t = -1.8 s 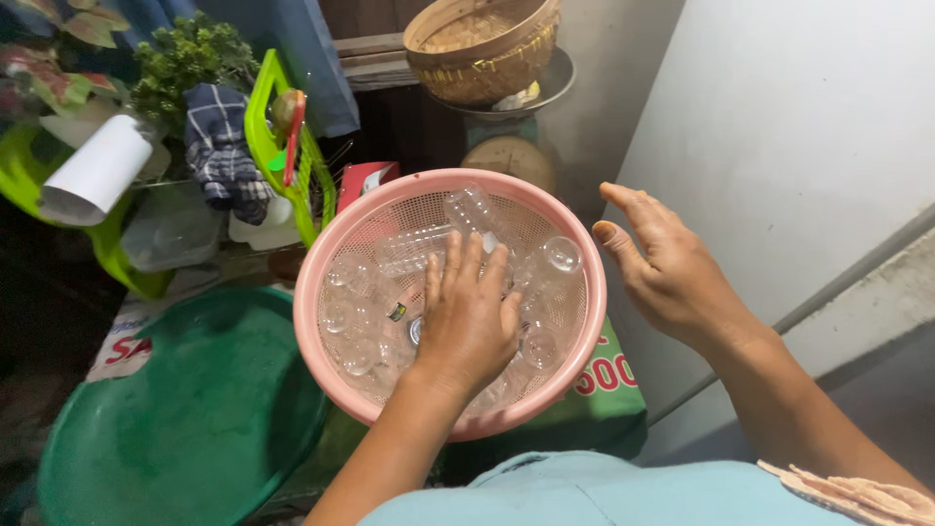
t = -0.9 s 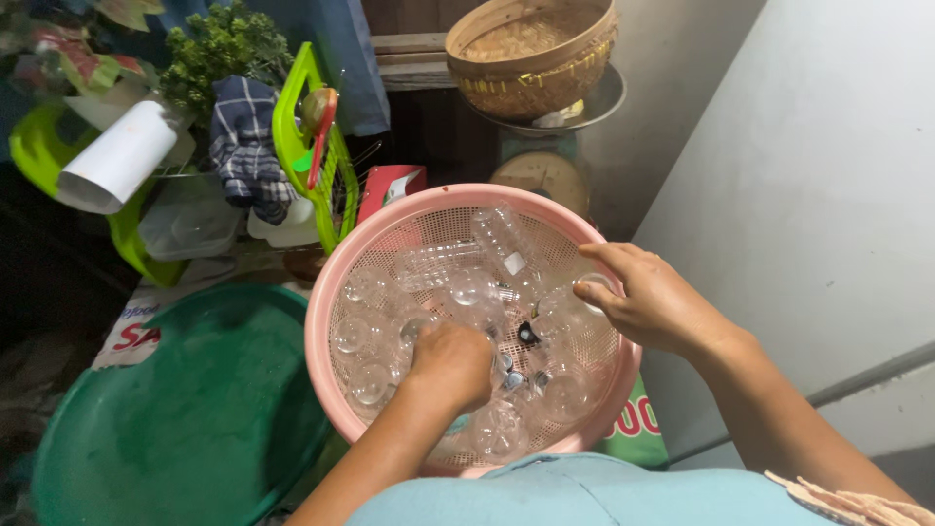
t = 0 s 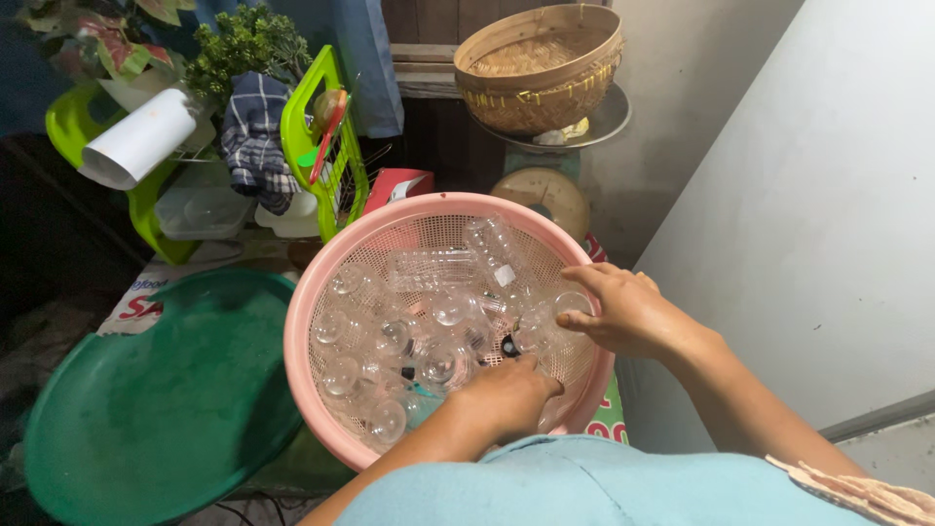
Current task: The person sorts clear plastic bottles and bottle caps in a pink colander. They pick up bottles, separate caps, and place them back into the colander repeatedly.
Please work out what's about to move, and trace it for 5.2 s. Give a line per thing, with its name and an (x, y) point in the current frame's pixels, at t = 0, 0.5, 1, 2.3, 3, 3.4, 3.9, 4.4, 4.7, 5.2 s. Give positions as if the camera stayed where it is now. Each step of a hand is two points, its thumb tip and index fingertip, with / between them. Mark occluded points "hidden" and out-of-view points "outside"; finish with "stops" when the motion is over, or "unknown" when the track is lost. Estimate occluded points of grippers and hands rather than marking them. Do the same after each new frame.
clear bottle with white sticker: (495, 260) (495, 260) (495, 260) (495, 260) (495, 260) (484, 250) (475, 256) (524, 222) (549, 241) (579, 275)
small clear plastic bottle: (561, 316) (544, 321) (536, 317) (524, 316) (514, 307) (525, 317) (540, 329) (555, 341) stops
left hand: (549, 440)/(561, 393) (572, 425)/(558, 395) (533, 404)/(558, 361) (521, 429)/(509, 344) (519, 420)/(497, 325) (520, 366)/(493, 309) (506, 392)/(483, 337) (503, 399)/(483, 351) (540, 438)/(561, 417) (515, 412)/(515, 345)
right hand: (562, 322)/(567, 272) (558, 355)/(548, 291) (547, 349)/(546, 288) (529, 335)/(530, 289) (520, 317)/(520, 287) (490, 269)/(491, 207) (471, 264)/(479, 224) (525, 203)/(549, 153) (560, 221)/(573, 160) (590, 262)/(599, 200)

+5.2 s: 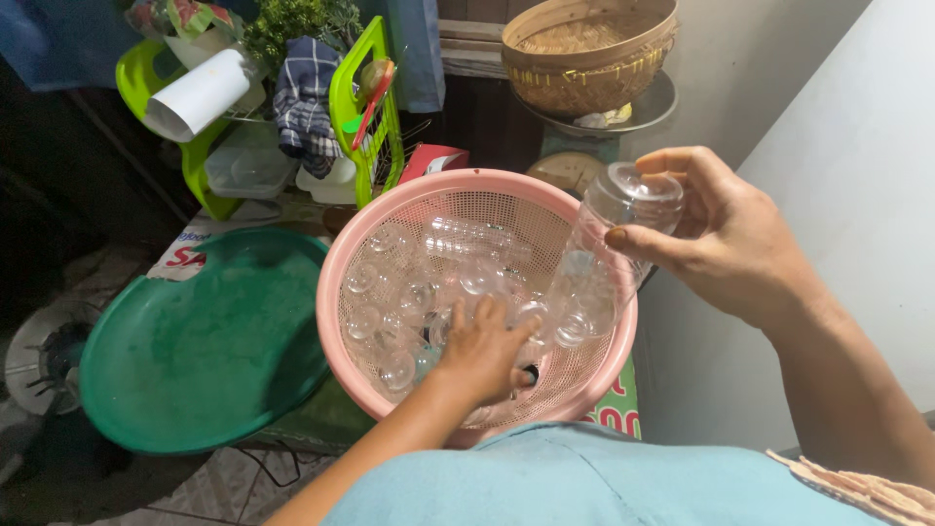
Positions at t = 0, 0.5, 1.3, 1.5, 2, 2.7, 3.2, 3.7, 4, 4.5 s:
clear bottle with white sticker: (608, 247) (561, 319) (554, 352) (548, 353) (540, 351) (501, 362) stops
ribbed clear plastic bottle: (470, 241) (470, 241) (470, 241) (470, 241) (470, 241) (487, 255) (467, 247) (461, 229) (484, 188) (512, 199)
left hand: (528, 383)/(534, 320) (509, 377)/(515, 308) (511, 388)/(509, 308) (517, 394)/(511, 310) (532, 401)/(523, 314) (497, 309)/(457, 234) (487, 316)/(462, 255) (489, 328)/(476, 265) (500, 326)/(482, 266) (467, 290)/(465, 260)
right hand: (620, 233)/(635, 176) (563, 338)/(579, 281) (556, 384)/(557, 331) (554, 379)/(551, 334) (551, 376)/(547, 342) (480, 237)/(481, 208) (436, 240)/(422, 219) (457, 241)/(454, 214) (471, 175)/(486, 143) (514, 184)/(536, 139)

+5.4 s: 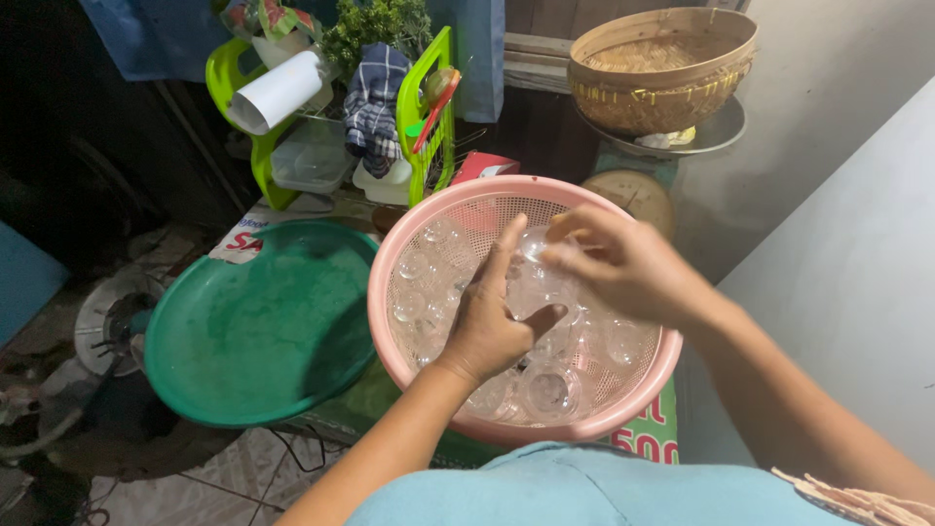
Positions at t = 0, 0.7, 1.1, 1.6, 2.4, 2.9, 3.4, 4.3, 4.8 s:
ribbed clear plastic bottle: (538, 275) (543, 286) (544, 283) (545, 279) (548, 282) (542, 274) (498, 203) (525, 206) (526, 230)
clear bottle with black and green label: hidden hidden hidden hidden hidden hidden (561, 254) (656, 179) (695, 183)
left hand: (568, 311)/(520, 208) (560, 320)/(525, 233) (564, 315)/(532, 231) (565, 311)/(533, 230) (567, 316)/(535, 236) (560, 300)/(525, 215) (525, 225)/(469, 140) (540, 212)/(508, 150) (534, 241)/(519, 187)
right hand: (550, 261)/(551, 239) (567, 275)/(556, 262) (544, 299)/(534, 284) (541, 308)/(529, 287) (543, 312)/(531, 281) (556, 286)/(562, 235) (581, 302)/(595, 235) (685, 190)/(660, 190) (691, 186)/(680, 172)

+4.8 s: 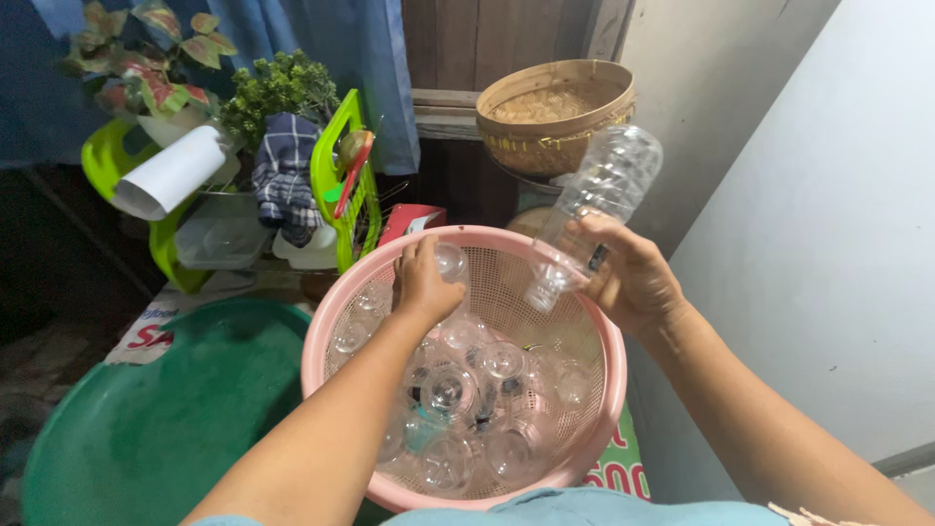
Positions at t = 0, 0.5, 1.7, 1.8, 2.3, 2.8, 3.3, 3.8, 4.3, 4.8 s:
ribbed clear plastic bottle: (447, 278) (448, 291) (435, 304) stops
clear bottle with black and green label: (592, 216) (585, 219) (562, 253) (550, 255) (520, 257) (521, 254) (511, 283) (500, 302) (483, 298) (479, 293)
left hand: (459, 284)/(434, 234) (451, 303)/(443, 251) (536, 319)/(524, 226) (545, 323)/(523, 229) (532, 312)/(494, 229) (509, 357)/(485, 290) (503, 385)/(497, 318) (501, 390)/(494, 323) (498, 394)/(492, 326) (482, 385)/(470, 323)
right hand: (588, 221)/(578, 206) (568, 257)/(632, 180) (542, 289)/(615, 189) (535, 294)/(599, 196) (511, 272)/(547, 185) (515, 266)/(541, 194) (503, 300)/(513, 235) (501, 319)/(504, 262) (499, 306)/(482, 263) (547, 335)/(533, 301)

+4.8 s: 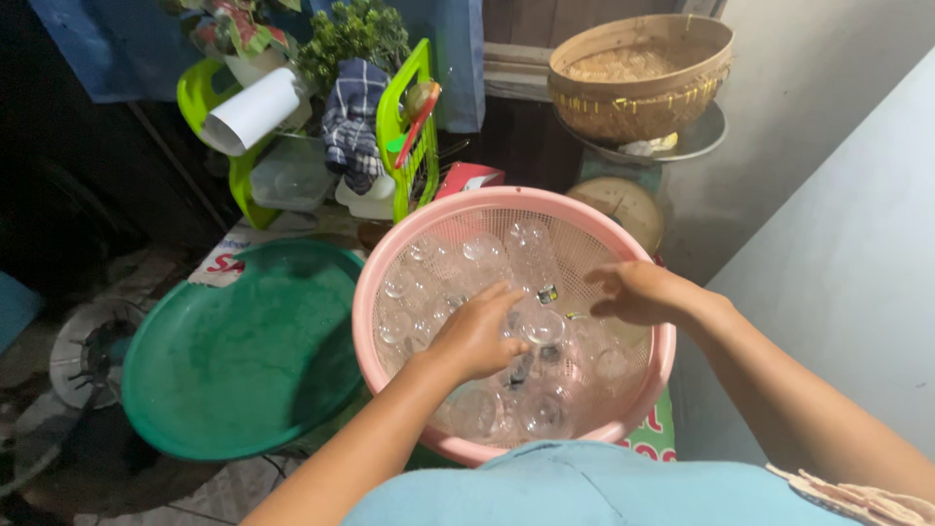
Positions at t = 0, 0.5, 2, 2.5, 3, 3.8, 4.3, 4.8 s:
small clear plastic bottle: (605, 362) (593, 350) (579, 270) stops
small clear plastic bottle: (541, 329) (543, 330) (545, 320) (554, 310) (596, 307) (615, 306) (611, 308) (615, 296)
left hand: (525, 351)/(521, 290) (531, 376)/(523, 338) (518, 385)/(509, 338) (518, 383)/(510, 337) (540, 373)/(532, 321) (551, 370)/(545, 315) (532, 358)/(526, 307) (504, 421)/(494, 376)
right hand: (597, 314)/(588, 278) (584, 389)/(572, 315) (534, 349)/(529, 301) (540, 342)/(541, 296) (577, 327)/(584, 275) (596, 314)/(617, 276) (587, 319)/(604, 267) (543, 421)/(523, 397)

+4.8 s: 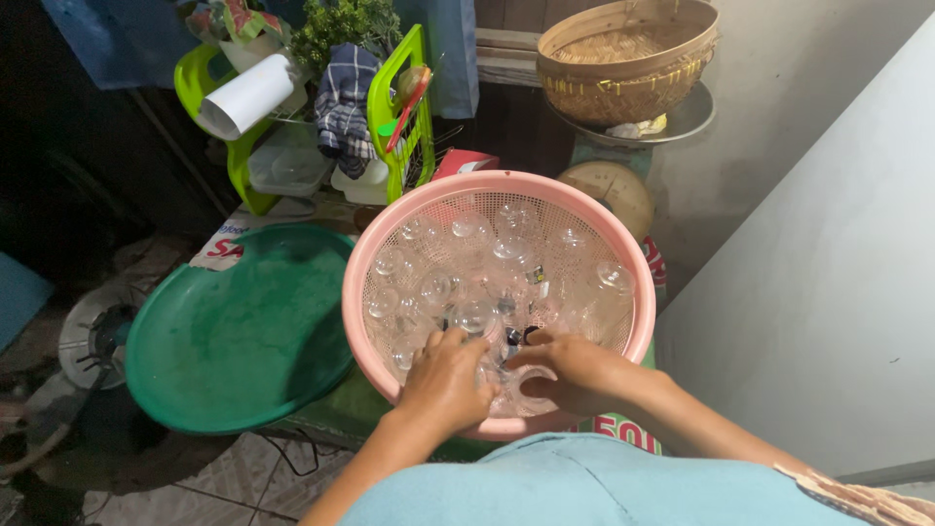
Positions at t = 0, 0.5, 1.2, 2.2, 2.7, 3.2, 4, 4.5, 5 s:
pink plastic colander: (498, 304) (498, 304) (498, 304) (500, 298) (461, 297) stops
clear bottle with white sticker: (532, 383) (536, 378) (561, 327) hidden hidden hidden hidden hidden hidden
clear bottle with teal cap: hidden (439, 359) (439, 359) (439, 359) (439, 359) (439, 359) (439, 359) (439, 359) (420, 364)
left hand: (492, 392)/(483, 349) (496, 400)/(494, 361) (532, 370)/(529, 328) (374, 326)/(392, 304) (438, 321)/(446, 283) (449, 326)/(461, 297) (484, 330)/(515, 284) (450, 285)/(474, 262) (376, 340)/(402, 284)
right hand: (529, 391)/(511, 369) (535, 411)/(529, 362) (543, 337)/(562, 296) (517, 378)/(525, 354) (458, 333)/(465, 298) (468, 338)/(481, 296) (509, 343)/(534, 315) (509, 334)/(531, 300) (412, 396)/(387, 339)

